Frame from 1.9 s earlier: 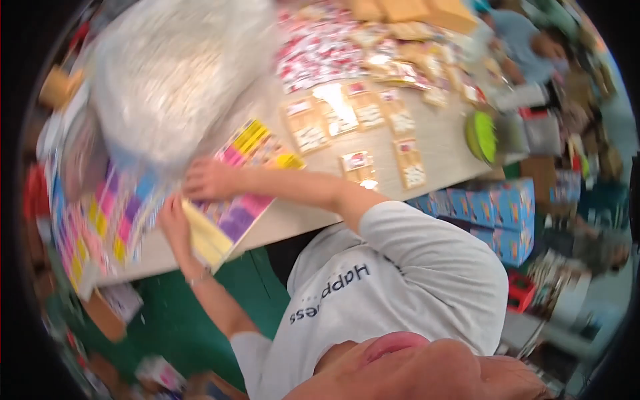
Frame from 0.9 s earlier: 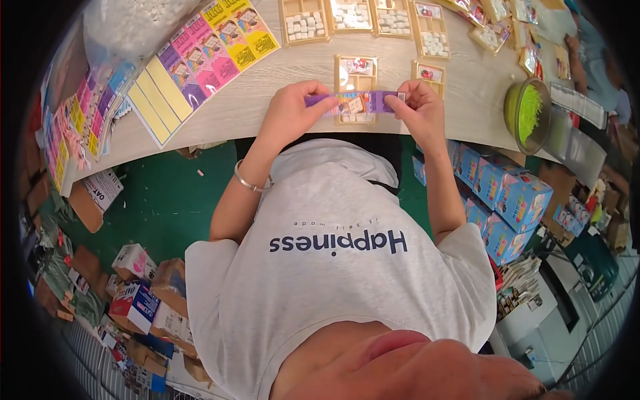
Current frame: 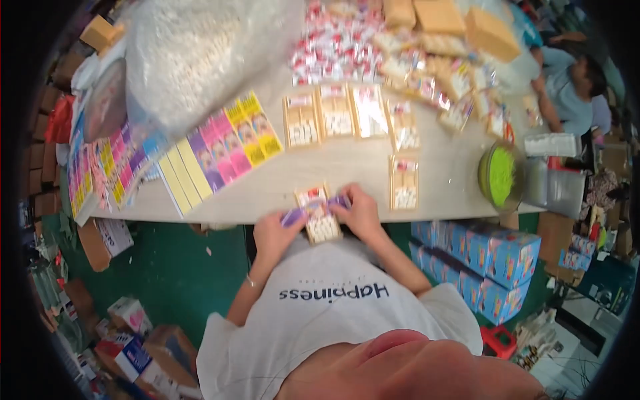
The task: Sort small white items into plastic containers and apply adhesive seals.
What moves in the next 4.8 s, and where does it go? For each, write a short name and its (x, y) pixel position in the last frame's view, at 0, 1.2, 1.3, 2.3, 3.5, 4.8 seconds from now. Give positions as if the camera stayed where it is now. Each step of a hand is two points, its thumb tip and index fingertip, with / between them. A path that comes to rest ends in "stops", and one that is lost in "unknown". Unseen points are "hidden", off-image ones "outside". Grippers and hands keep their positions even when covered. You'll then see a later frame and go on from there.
purple adhesive label: (316, 209) (319, 188) (319, 189) (335, 232) hidden hidden
beige tray of white candies: (318, 213) (329, 201) (331, 202) (340, 233) hidden hidden
beige tray of white candies: (404, 182) (404, 182) (404, 182) (404, 182) (368, 192) (328, 197)
left hand: (305, 213)/(287, 215) (316, 201)/(326, 186) (318, 202)/(328, 187) (327, 233)/(335, 228) (355, 217)/(364, 186) (189, 140)/(191, 141)
right hand: (331, 201)/(345, 193) (352, 194)/(345, 183) (355, 197)/(347, 186) (344, 234)/(344, 224) (373, 205)/(381, 194) (203, 141)/(191, 143)

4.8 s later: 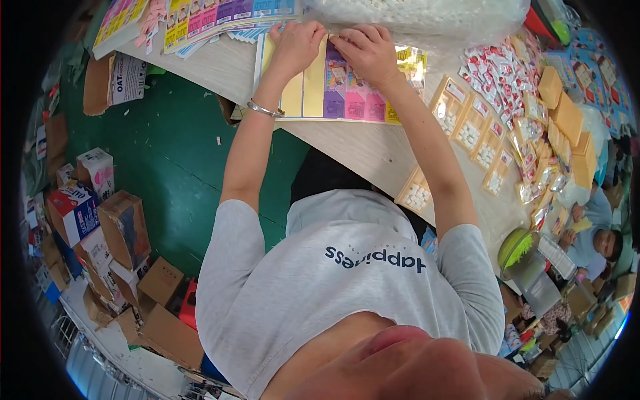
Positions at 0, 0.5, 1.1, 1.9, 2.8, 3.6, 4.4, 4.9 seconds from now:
purple adhesive label: (335, 78) (412, 235) (421, 178) (390, 189) (437, 191) (439, 220) hidden hidden
beige tray of white candies: (416, 190) (416, 190) (416, 190) (392, 195) (452, 202) (442, 227) hidden hidden
left hand: (323, 32)/(321, 33) (340, 27)/(334, 25) (418, 175)/(406, 169) (383, 191)/(378, 187) (432, 198)/(433, 179) (437, 226)/(449, 224) (341, 47)/(333, 40) (340, 45)/(336, 47)
right hand: (344, 47)/(333, 38) (437, 245)/(443, 244) (444, 187)/(449, 190) (411, 196)/(424, 198) (454, 215)/(457, 200) (445, 229)/(450, 224) (487, 98)/(489, 78) (355, 63)/(348, 46)

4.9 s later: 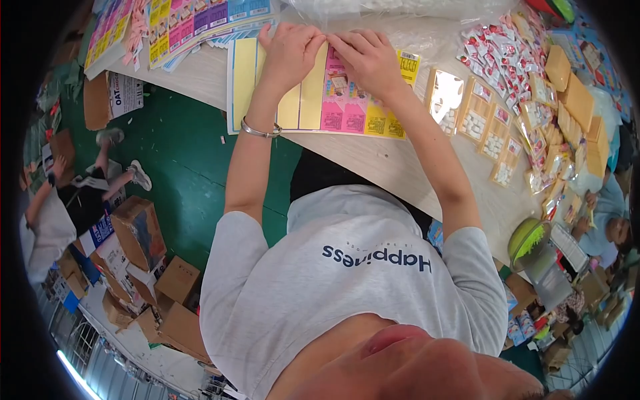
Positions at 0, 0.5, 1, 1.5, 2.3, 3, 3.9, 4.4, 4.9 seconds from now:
label backing sheet: (323, 88) (306, 60) (302, 76) (302, 76) (302, 76) (302, 76) (302, 76) (302, 76) (337, 111)
pink adhesive label: (335, 87) (350, 160) (418, 245) (426, 192) (390, 184) (403, 209) (428, 220) hidden hidden
beige tray of white candies: (444, 101) (444, 101) (437, 111) (444, 171) (397, 188) (414, 218) (435, 245) (429, 223) (576, 141)
left hand: (321, 38)/(318, 40) (295, 21)/(290, 18) (437, 138)/(446, 106) (421, 177)/(427, 159) (380, 184)/(367, 176) (396, 214)/(406, 193) (413, 227)/(426, 227) (421, 229)/(437, 211) (379, 132)/(362, 92)
right hand: (340, 55)/(329, 39) (394, 203)/(398, 198) (461, 261)/(473, 259) (453, 205)/(462, 203) (413, 187)/(427, 190) (427, 208)/(426, 195) (435, 242)/(442, 232) (438, 219)/(444, 215) (569, 137)/(573, 137)

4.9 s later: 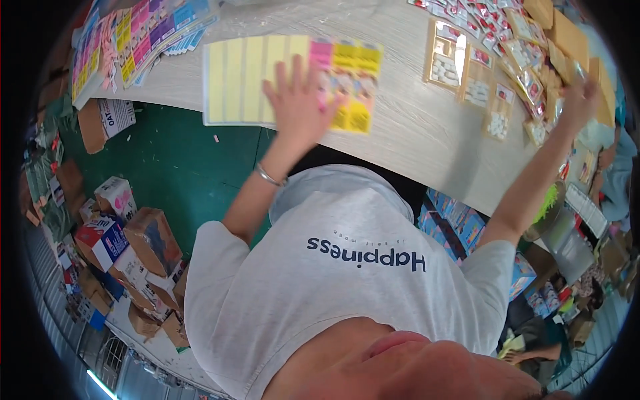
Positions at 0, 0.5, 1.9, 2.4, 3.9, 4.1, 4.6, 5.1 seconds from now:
label backing sheet: (290, 83) (307, 93) (294, 60) stops
pink adhesive label: (320, 80) (322, 92) (443, 214) (461, 243) (451, 132) (448, 131) (396, 163) (398, 180)
beige tray of white candies: (445, 54) (445, 54) (445, 54) (440, 53) (414, 115) (414, 115) (379, 157) (383, 167)
left hand: (341, 96)/(313, 58) (331, 54)/(327, 47) (299, 34)/(296, 3) (446, 67)/(456, 44) (408, 100)/(393, 96) (407, 101)/(390, 96) (362, 158)/(345, 150) (367, 165)/(372, 154)
right hand: (569, 76)/(573, 77) (356, 62)/(354, 48) (462, 225)/(475, 227) (461, 241)/(471, 244) (443, 119)/(452, 125) (440, 118)/(451, 123) (401, 155)/(420, 158) (409, 161)/(413, 157)

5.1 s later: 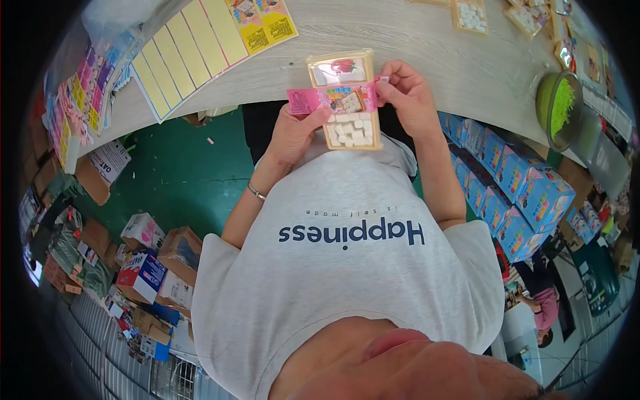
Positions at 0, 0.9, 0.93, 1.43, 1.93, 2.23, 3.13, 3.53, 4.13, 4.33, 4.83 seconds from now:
label backing sheet: (208, 42) (208, 42) (208, 42) (208, 42) (209, 34) (253, 37) (231, 28) stops
pink adhesive label: (338, 99) (363, 104) (363, 112) (380, 109) hidden hidden hidden hidden hidden hidden hidden
yellow adhesive label: (246, 15) (246, 15) (246, 15) (246, 15) (246, 15) (246, 15) (312, 35) (398, 141) (412, 138) (414, 134) (395, 33)
beige tray of white candies: (346, 101) (382, 125) (377, 127) (357, 111) hidden hidden hidden hidden hidden hidden hidden
beige tray of white candies: outside outside outside outside outside outside outside outside (392, 35) (387, 37) (387, 37)
left hand: (327, 106)/(331, 93) (346, 120)/(338, 99) (348, 128)/(345, 110) (360, 115)/(364, 98) (267, 24)/outside (336, 46)/(298, 8) outside outside (402, 58)/(410, 12) (372, 72)/(376, 33) (378, 29)/(364, 26)
right hand: (372, 83)/(377, 78) (378, 137)/(379, 116) (377, 141)/(378, 117) (377, 111)/(382, 100) unknown

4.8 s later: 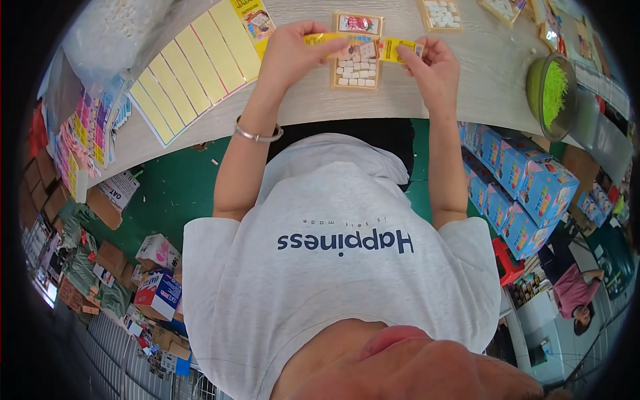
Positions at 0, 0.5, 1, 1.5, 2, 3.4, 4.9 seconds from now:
label backing sheet: (204, 68) (204, 68) (204, 68) (204, 68) (204, 68) (206, 61) (191, 60)
yellow adhesive label: (361, 48) (360, 45) (330, 113) (328, 123) (333, 112) hidden hidden
yellow adhesive label: (259, 24) (259, 24) (259, 24) (259, 24) (259, 24) (259, 24) (384, 189)
beige tray of white candies: (357, 52) (357, 52) (329, 116) (334, 123) (347, 106) hidden hidden
left hand: (347, 45)/(334, 44) (345, 43)/(324, 39) (315, 122)/(310, 125) (314, 123)/(322, 105) (327, 115)/(319, 92) (251, 39)/(211, 15) outside
right hand: (399, 49)/(410, 47) (386, 45)/(405, 44) (348, 102)/(372, 90) (351, 100)/(345, 92) (370, 114)/(360, 90) unknown

